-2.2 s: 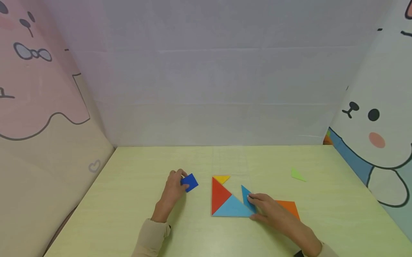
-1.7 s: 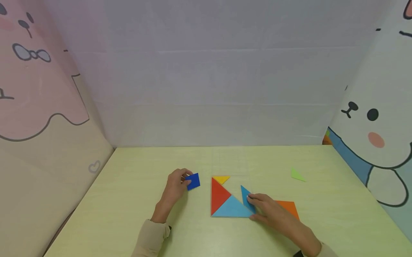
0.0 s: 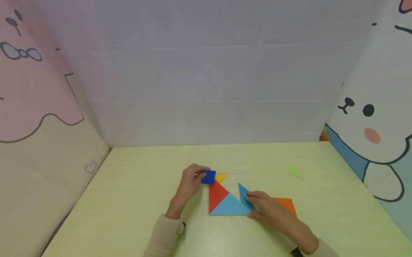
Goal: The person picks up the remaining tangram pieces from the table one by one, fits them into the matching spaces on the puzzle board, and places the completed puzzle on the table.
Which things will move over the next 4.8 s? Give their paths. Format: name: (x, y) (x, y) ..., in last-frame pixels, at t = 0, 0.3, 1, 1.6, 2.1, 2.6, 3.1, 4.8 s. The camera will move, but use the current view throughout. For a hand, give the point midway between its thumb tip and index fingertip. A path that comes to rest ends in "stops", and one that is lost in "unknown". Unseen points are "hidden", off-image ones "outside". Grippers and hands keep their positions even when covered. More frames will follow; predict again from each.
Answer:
dark blue square tangram piece: (208, 177) (213, 178) (221, 179) (225, 180) (225, 181) (228, 180) (229, 183) (230, 183)
left hand: (207, 173) (211, 173) (218, 174) (223, 174) (224, 174) (227, 174) (228, 176) (232, 182)

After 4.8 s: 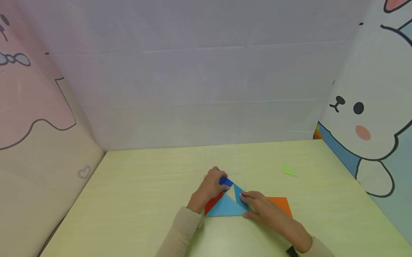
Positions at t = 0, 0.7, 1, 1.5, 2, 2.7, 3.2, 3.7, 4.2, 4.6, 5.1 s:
left hand: (227, 182) (225, 183) (224, 187) (223, 192) stops
right hand: (241, 207) (241, 207) (241, 207) (241, 206) (240, 206) (241, 204) (246, 198) (251, 192) (258, 185) (263, 182) (268, 177)

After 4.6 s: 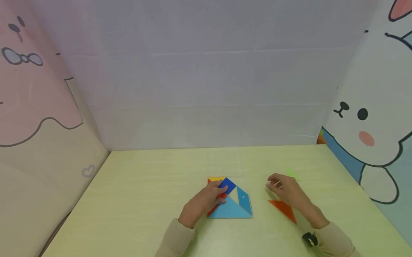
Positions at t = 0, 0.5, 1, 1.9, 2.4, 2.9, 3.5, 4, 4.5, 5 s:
right hand: (266, 185) (272, 180) (278, 178) (289, 175) (291, 175) (291, 175) (291, 177) (290, 178) (290, 177) (286, 174)

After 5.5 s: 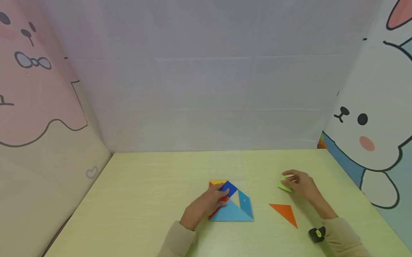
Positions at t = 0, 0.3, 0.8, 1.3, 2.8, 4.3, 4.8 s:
small light green triangle: (284, 185) (280, 186) (275, 187) (267, 189) (250, 193) (237, 196) (236, 197)
right hand: (281, 179) (277, 180) (273, 181) (266, 184) (250, 186) (237, 189) (235, 191)

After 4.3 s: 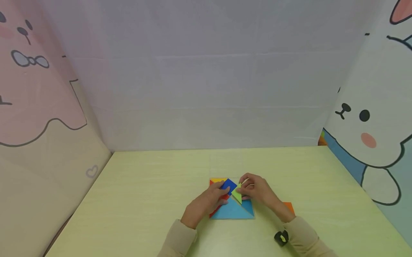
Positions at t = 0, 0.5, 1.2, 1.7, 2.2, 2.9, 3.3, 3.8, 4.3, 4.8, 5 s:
right hand: (237, 187) (236, 189) (236, 190) (236, 191) (236, 190) (239, 190) (244, 190) (251, 193) (260, 196) (269, 198) (272, 199)

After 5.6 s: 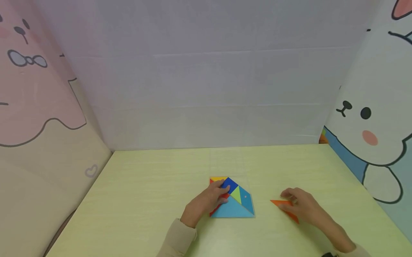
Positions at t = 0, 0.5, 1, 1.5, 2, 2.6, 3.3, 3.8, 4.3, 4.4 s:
orange triangle: (287, 208) (287, 208) (287, 208) (285, 208) (284, 205) (285, 205) (278, 198) (274, 193) (270, 187) (268, 187)
right hand: (279, 202) (282, 205) (283, 206) (282, 206) (284, 204) (283, 202) (277, 196) (273, 191) (269, 186) (268, 185)

